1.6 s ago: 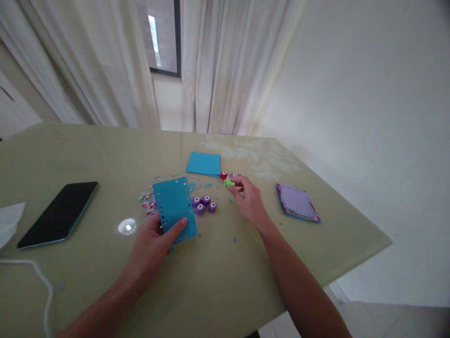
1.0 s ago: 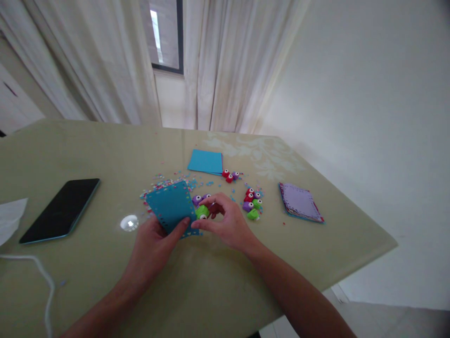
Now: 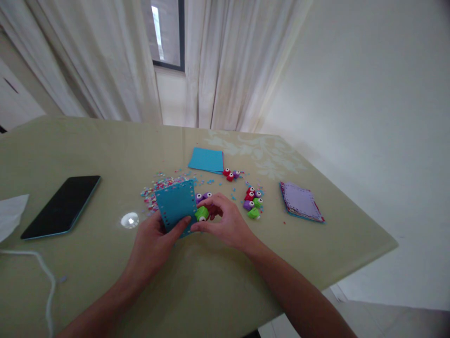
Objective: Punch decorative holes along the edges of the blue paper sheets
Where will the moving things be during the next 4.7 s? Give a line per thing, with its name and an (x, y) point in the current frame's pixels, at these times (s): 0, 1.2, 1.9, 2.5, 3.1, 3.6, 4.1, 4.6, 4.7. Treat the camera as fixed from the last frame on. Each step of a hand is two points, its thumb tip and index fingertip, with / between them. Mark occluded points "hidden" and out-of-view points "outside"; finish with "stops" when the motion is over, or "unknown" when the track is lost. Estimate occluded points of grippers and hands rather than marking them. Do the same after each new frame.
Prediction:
green craft punch: (202, 214) (200, 214) (200, 217) (199, 217) (198, 217) (199, 219) (203, 210) (222, 196) (220, 195)
left hand: (192, 217)/(187, 217) (192, 213)/(191, 212) (191, 214)/(190, 215) (191, 215)/(190, 218) (201, 222)/(193, 213) (199, 222)/(195, 214) (182, 206)/(185, 211) (184, 207)/(183, 205) (185, 209)/(182, 205)
right hand: (187, 230)/(197, 209) (189, 229)/(193, 214) (184, 234)/(191, 220) (185, 232)/(192, 223) (187, 227)/(193, 220) (187, 228)/(193, 225) (193, 220)/(197, 205) (224, 198)/(221, 191) (223, 194)/(220, 188)

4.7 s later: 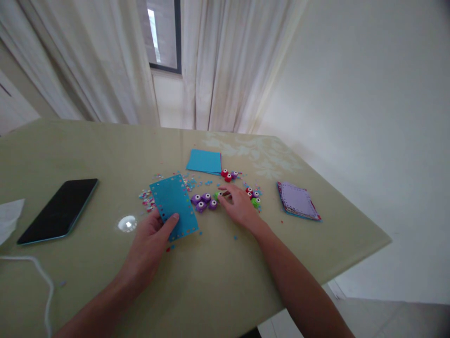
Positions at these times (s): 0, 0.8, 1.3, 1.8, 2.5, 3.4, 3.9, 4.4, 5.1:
blue paper sheet with punched edges: (174, 207) (169, 201) (171, 201) (175, 200) (171, 200) (172, 200) (177, 200) (180, 199) (176, 202)
red craft punch: (228, 177) (230, 181) (202, 210) (200, 214) (194, 215) (196, 214) (196, 215) stops
left hand: (184, 211)/(181, 207) (185, 211)/(183, 212) (189, 214)/(185, 218) (190, 216)/(185, 219) (191, 214)/(187, 212) (187, 213)/(186, 211) (189, 214)/(188, 213) (191, 213)/(188, 211) (198, 221)/(192, 223)
right hand: (221, 195)/(218, 189) (226, 185)/(229, 181) (195, 218)/(202, 206) (195, 222)/(196, 211) (190, 223)/(197, 208) (188, 223)/(193, 217) (187, 227)/(191, 221) (185, 227)/(188, 220) (184, 229)/(190, 223)

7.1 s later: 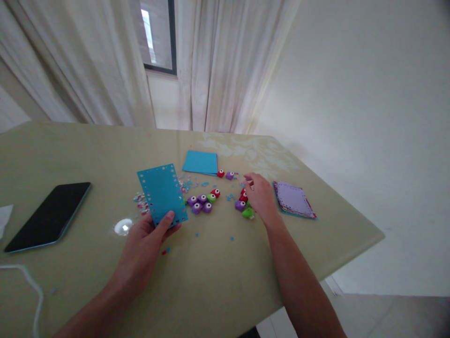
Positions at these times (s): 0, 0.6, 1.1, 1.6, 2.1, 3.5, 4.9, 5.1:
blue paper sheet with punched edges: (162, 194) (166, 196) (164, 196) (164, 197) (170, 200) (166, 199) (171, 202) (170, 204)
red craft punch: (241, 187) (240, 186) (207, 202) (195, 216) (194, 218) stops
left hand: (176, 209)/(175, 209) (178, 211)/(177, 211) (181, 215)/(178, 211) (183, 216)/(177, 212) (187, 219)/(182, 218) (184, 216)/(180, 215) (187, 216)/(186, 216) (196, 226)/(191, 214)
right hand: (245, 182)/(241, 178) (242, 184)/(238, 184) (208, 204)/(207, 199) (193, 214)/(194, 213) (194, 213)/(193, 213) (191, 214)/(190, 214) (179, 233)/(188, 228) (182, 232)/(189, 227)

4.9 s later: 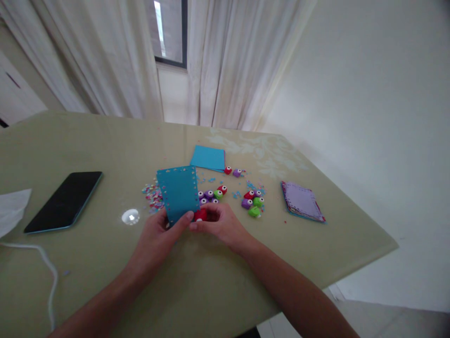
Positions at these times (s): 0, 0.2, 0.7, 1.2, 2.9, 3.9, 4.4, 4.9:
blue paper sheet with punched edges: (179, 195) (177, 197) (176, 199) (172, 196) (180, 204) (181, 203) (183, 207) (195, 201)
red craft punch: (200, 216) (201, 216) (201, 217) (203, 212) (229, 191) stops
left hand: (195, 210)/(193, 210) (203, 221)/(198, 209) (203, 221)/(199, 211) (186, 205)/(190, 209) (165, 201)/(184, 207) (174, 203)/(169, 191) (182, 213)/(186, 210) (184, 205)/(162, 180)
right hand: (187, 227)/(194, 222) (189, 226)/(196, 222) (189, 228)/(193, 223) (189, 227)/(194, 212) (193, 219)/(196, 205) (198, 216)/(199, 203) (197, 220)/(198, 205) unknown

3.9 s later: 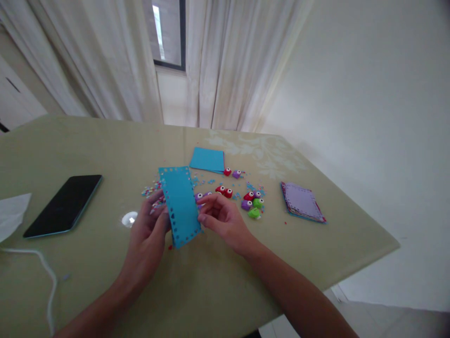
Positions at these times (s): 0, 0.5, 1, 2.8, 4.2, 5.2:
blue paper sheet with punched edges: (181, 206) (182, 209) (194, 203) (196, 238) (196, 221) (207, 215)
left hand: (173, 205)/(169, 193) (182, 215)/(186, 212) (184, 207)/(162, 182) (183, 205)/(178, 210) (188, 210)/(188, 209) (191, 209)/(187, 211)

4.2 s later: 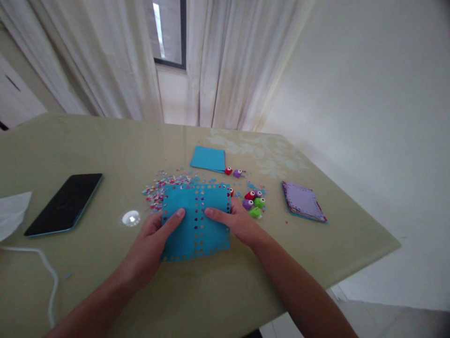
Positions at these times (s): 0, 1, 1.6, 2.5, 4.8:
blue paper sheet with punched edges: (197, 221) (208, 214) (251, 225) (311, 188) (327, 194)
left hand: (189, 210)/(189, 208) (192, 209)/(189, 210) (233, 221)/(227, 213) (298, 191)/(288, 186) (299, 205)/(292, 197)
right hand: (205, 212)/(200, 201) (215, 203)/(211, 200) (262, 219)/(251, 210) (317, 187)/(312, 190) (320, 206)/(310, 204)

